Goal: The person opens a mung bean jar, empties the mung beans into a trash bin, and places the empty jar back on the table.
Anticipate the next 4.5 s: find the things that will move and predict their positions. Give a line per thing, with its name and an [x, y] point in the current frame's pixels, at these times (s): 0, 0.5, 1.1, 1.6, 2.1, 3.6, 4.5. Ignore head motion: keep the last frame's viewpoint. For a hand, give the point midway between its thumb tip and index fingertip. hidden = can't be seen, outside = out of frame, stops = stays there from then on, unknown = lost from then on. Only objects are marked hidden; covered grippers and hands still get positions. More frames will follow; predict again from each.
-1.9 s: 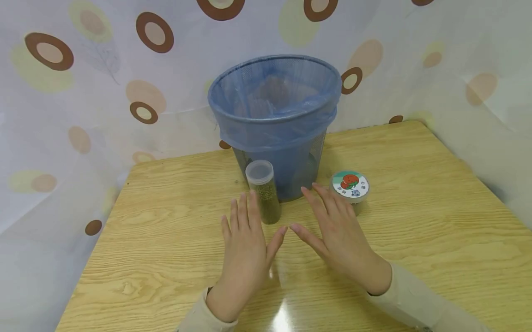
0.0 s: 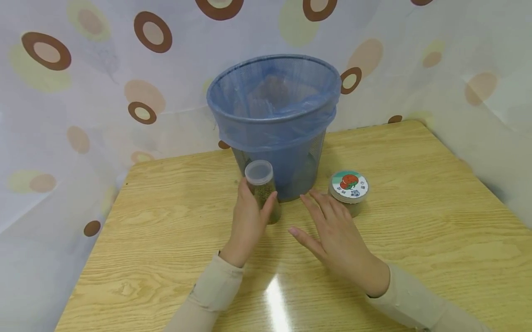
clear plastic jar of mung beans: [263, 196] [264, 195] [263, 196] [270, 200] [280, 204] [280, 211] [277, 215]
translucent round jar lid: [258, 172] [259, 172] [259, 173] [270, 177] [286, 184] [290, 189] [287, 193]
left hand: [269, 183] [271, 182] [271, 183] [280, 188] [292, 194] [294, 201] [292, 203]
right hand: [302, 211] [303, 213] [303, 212] [306, 200] [302, 185] [290, 186] [287, 189]

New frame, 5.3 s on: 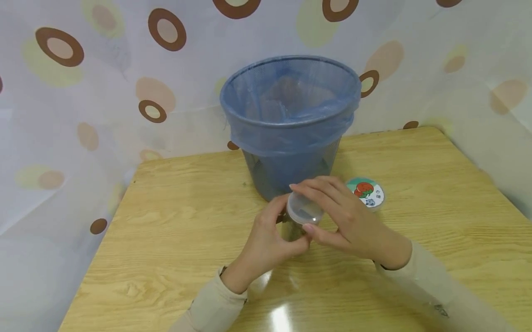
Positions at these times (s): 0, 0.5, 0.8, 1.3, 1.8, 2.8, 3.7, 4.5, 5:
clear plastic jar of mung beans: [291, 224] [297, 222] [298, 221] [300, 224] [302, 227] [301, 235] [302, 242] [296, 231] [278, 221]
translucent round jar lid: [305, 207] [312, 202] [314, 203] [319, 209] [321, 215] [322, 223] [326, 237] [334, 218] [329, 215]
left hand: [310, 214] [311, 210] [310, 210] [313, 214] [316, 218] [316, 226] [321, 236] [310, 223] [291, 206]
right hand: [303, 205] [307, 195] [309, 200] [313, 208] [319, 218] [315, 228] [334, 243] [328, 221] [327, 214]

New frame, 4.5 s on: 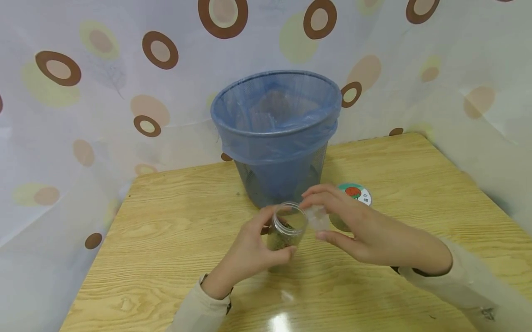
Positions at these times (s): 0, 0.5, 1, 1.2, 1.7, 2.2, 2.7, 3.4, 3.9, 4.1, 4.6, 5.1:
clear plastic jar of mung beans: [285, 234] [267, 225] [262, 219] [261, 218] [259, 217] [257, 217] [257, 216] [255, 221] [253, 222] stops
translucent round jar lid: [318, 219] [315, 216] [310, 227] [308, 232] [304, 235] [298, 237] [294, 240] [293, 245] [290, 245] stops
left hand: [298, 226] [279, 210] [273, 206] [271, 204] [268, 203] [266, 203] [266, 201] [265, 205] stops
right hand: [312, 221] [313, 216] [310, 225] [309, 230] [303, 232] [297, 232] [293, 237] [297, 242] stops

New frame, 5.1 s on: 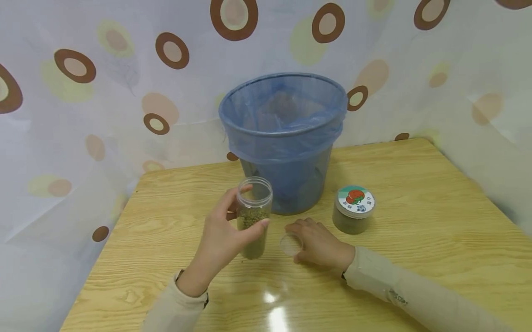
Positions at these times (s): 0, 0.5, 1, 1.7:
clear plastic jar of mung beans: [254, 219] [234, 200] [216, 154] [221, 97]
left hand: [267, 203] [250, 184] [237, 138] [249, 89]
right hand: [296, 241] [308, 245] [318, 244] [322, 248]

